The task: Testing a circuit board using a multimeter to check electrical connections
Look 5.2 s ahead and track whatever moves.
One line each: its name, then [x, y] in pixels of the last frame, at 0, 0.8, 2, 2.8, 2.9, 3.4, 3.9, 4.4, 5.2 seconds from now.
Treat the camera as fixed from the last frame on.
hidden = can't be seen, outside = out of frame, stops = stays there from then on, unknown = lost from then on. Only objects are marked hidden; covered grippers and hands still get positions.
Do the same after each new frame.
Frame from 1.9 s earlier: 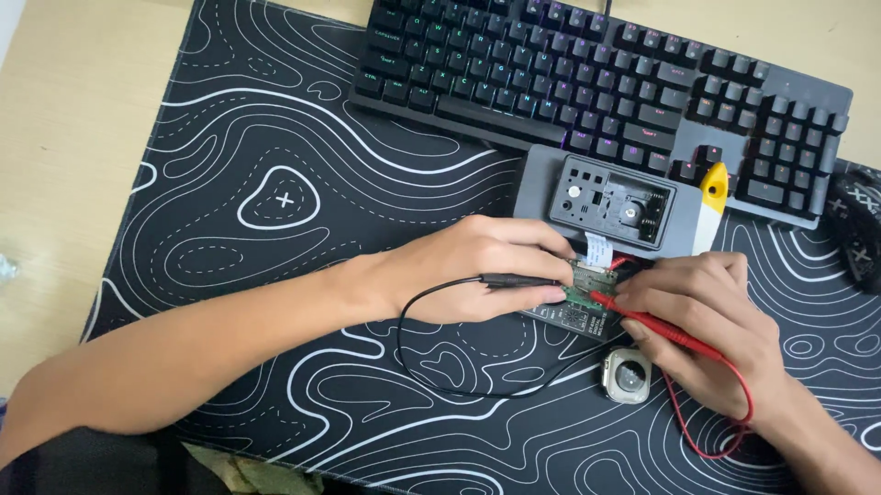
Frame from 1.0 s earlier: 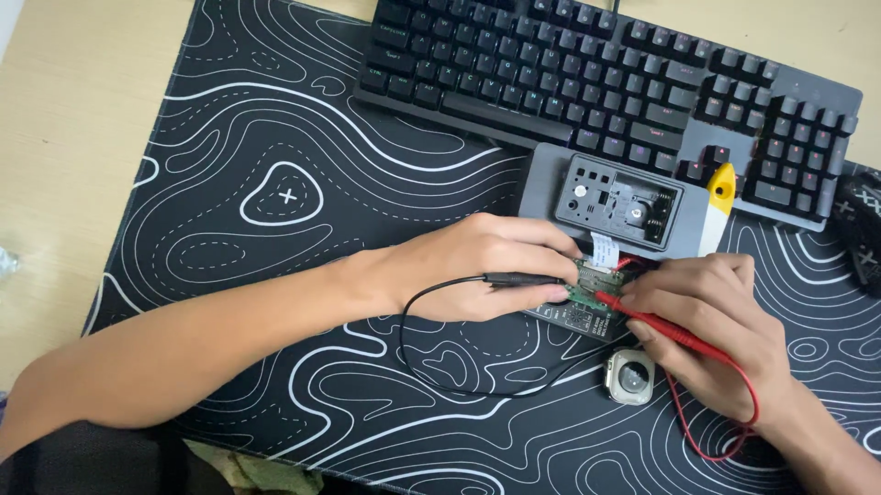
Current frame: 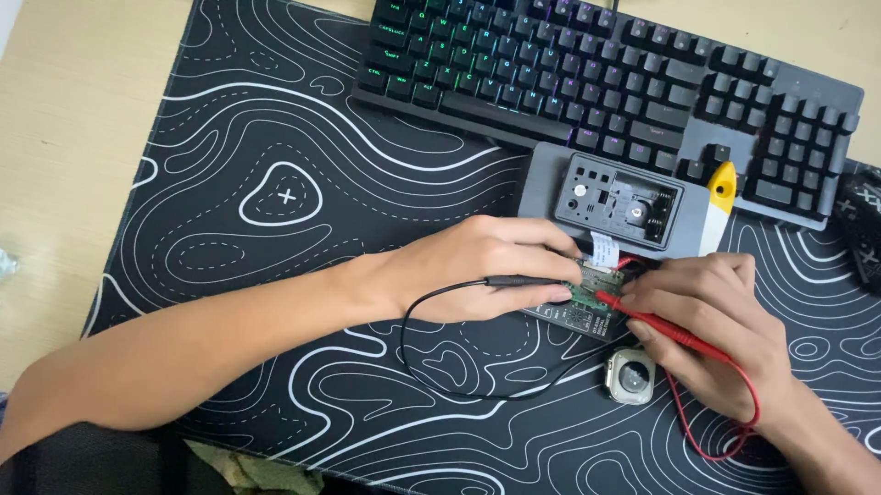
black multimeter probe: [523, 281] [523, 281] [516, 289] [523, 290] [523, 288] [526, 292] [531, 295] stops

